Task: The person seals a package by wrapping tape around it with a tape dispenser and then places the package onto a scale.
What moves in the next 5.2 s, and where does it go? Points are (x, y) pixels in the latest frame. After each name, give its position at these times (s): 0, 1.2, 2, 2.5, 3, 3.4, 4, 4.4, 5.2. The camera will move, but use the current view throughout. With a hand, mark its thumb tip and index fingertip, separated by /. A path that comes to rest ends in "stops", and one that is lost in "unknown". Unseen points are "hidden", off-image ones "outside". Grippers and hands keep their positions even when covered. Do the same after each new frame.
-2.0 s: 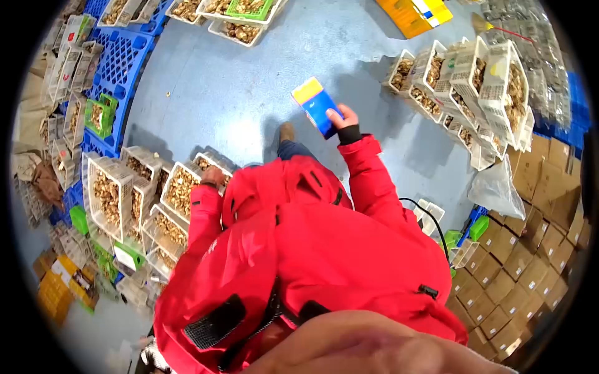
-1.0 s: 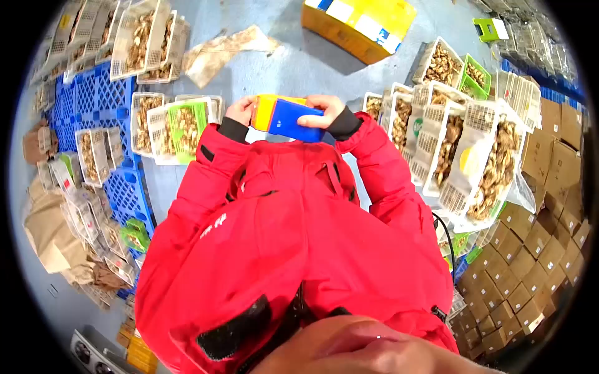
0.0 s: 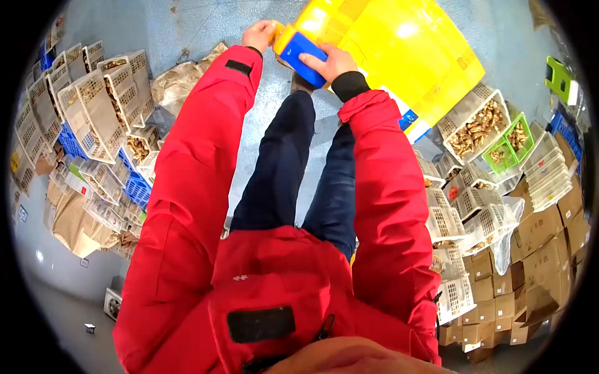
blue and orange tape dispenser: (299, 54) (435, 141) (449, 145) (375, 138) (358, 111) (429, 158) (418, 142) (440, 148) (364, 122)
left hand: (272, 21)/(274, 23) (284, 44)/(275, 35) (390, 101)/(389, 97) (361, 107)/(365, 108) (264, 37)/(264, 37) (260, 45)/(249, 39) (372, 106)/(373, 105) (376, 102)/(375, 104) (253, 46)/(254, 46)
right hand: (303, 58)/(320, 47) (437, 143)/(443, 143) (455, 150)/(457, 152) (393, 142)/(396, 133) (370, 112)/(378, 104) (433, 161)/(441, 161) (422, 134)/(427, 141) (447, 151)/(446, 156) (373, 124)/(381, 120)

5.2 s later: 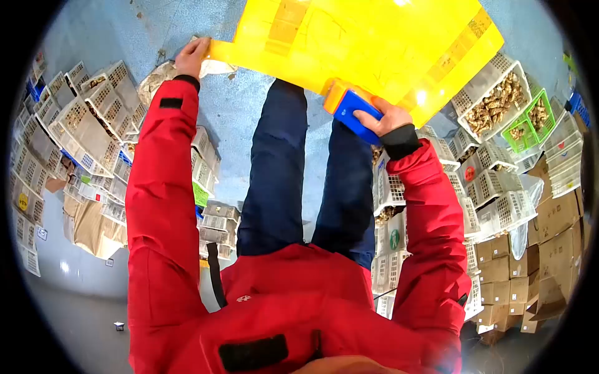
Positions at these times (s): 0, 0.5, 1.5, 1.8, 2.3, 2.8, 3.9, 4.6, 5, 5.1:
blue and orange tape dispenser: (352, 110) (432, 138) (429, 55) stops
left hand: (209, 41)/(211, 40) (257, 34)/(251, 29) (389, 74)/(398, 52) (393, 74)/(399, 52) (398, 48)/(406, 33) (400, 51)/(408, 35) (400, 50)/(408, 33) (394, 50)/(403, 34) (400, 51)/(404, 33) (395, 49)/(401, 31)
right hand: (359, 116)/(372, 108) (435, 139)/(443, 137) (465, 92)/(475, 91) (442, 97)/(446, 100) (464, 89)/(451, 83) (505, 43)/(491, 35) (413, 99)/(411, 96) outside outside outside

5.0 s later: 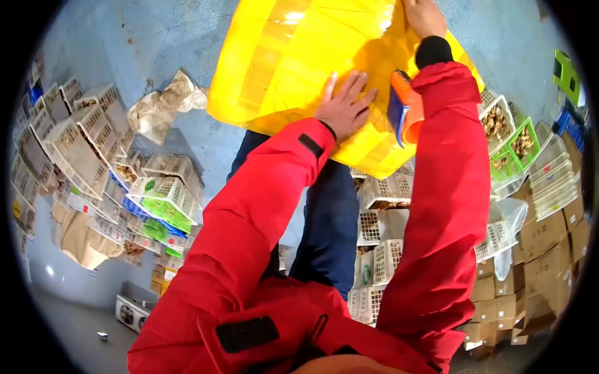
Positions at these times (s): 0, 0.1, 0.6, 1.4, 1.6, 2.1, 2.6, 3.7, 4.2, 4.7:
blue and orange tape dispenser: (405, 108) (405, 108) (405, 108) (405, 108) (405, 108) (405, 108) (405, 108) (407, 109) (388, 138) (415, 179)
left hand: (367, 111)/(374, 92) (361, 112)/(369, 93) (191, 133)/(188, 121) (218, 98)/(215, 92) (217, 95)/(214, 91) (201, 94)/(202, 87) (261, 127)/(270, 106) (307, 156)/(299, 143) (206, 108)/(207, 108) (239, 132)/(238, 125)
right hand: outside outside (211, 47)/(214, 29) outside (225, 19)/(230, 2) (445, 36)/(456, 31) (401, 159)/(388, 139) (388, 117)/(407, 121) (377, 153)/(390, 149) (408, 187)/(411, 181)

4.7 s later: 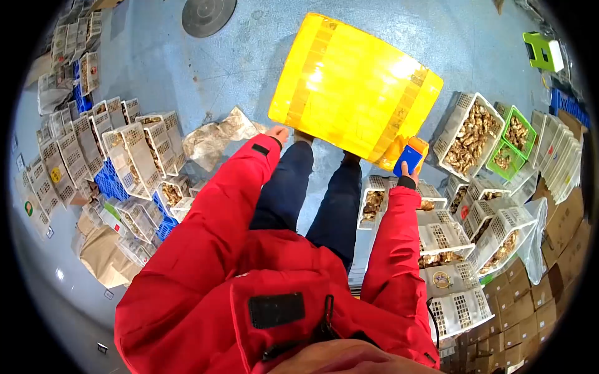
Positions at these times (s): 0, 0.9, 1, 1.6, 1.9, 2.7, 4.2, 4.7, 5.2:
blue and orange tape dispenser: (410, 157) (414, 163) (417, 158) (405, 167) (388, 166) (246, 116) (415, 27) outside outside
yellow tape-wrapped package: (354, 90) (349, 100) (347, 99) (336, 103) (333, 100) (238, 68) outside (209, 18) (148, 50)
left hand: (287, 132)/(285, 131) (274, 103)/(263, 104) (272, 102)/(263, 102) (257, 97)/(254, 96) (245, 91)/(242, 88) (191, 117)/(198, 106) outside (145, 20)/(150, 25) (135, 102)/(142, 99)
right hand: (404, 161)/(408, 161) (409, 148)/(403, 146) (408, 150)/(402, 148) (399, 163)/(397, 163) (383, 160)/(384, 161) (227, 125)/(236, 118) (396, 24)/(410, 28) outside (139, 9)/(145, 4)

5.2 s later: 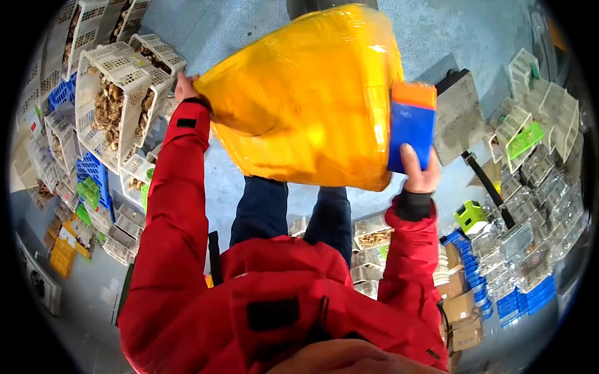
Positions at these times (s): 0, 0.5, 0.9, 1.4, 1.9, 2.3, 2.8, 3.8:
blue and orange tape dispenser: (412, 126) (330, 59) (393, 107) (341, 17) outside hidden outside (490, 16)
yellow tape-wrapped package: (307, 105) (256, 96) (283, 113) (241, 92) (272, 74) (286, 1) outside outside
left hand: (180, 73)/(194, 78) (183, 98)/(192, 102) (193, 104)/(201, 105) (197, 115)/(207, 109) (226, 126)/(235, 119) (236, 85)/(244, 81) (217, 38)/(221, 45) outside
right hand: (407, 147)/(411, 141) (330, 83)/(342, 84) (358, 145)/(373, 123) (306, 63)/(327, 42) outside unknown

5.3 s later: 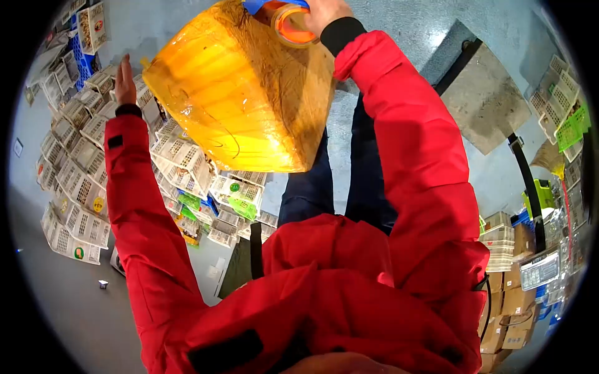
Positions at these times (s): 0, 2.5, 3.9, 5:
blue and orange tape dispenser: (283, 15) (377, 143) (379, 134) (396, 138)
yellow tape-wrapped package: (245, 92) (244, 79) (234, 83) (314, 124)
left hand: (130, 62)/(133, 52) outside outside (322, 170)/(346, 162)
right hand: (306, 8)/outside (384, 151)/(390, 137) (386, 143)/(391, 130) (402, 148)/(409, 136)

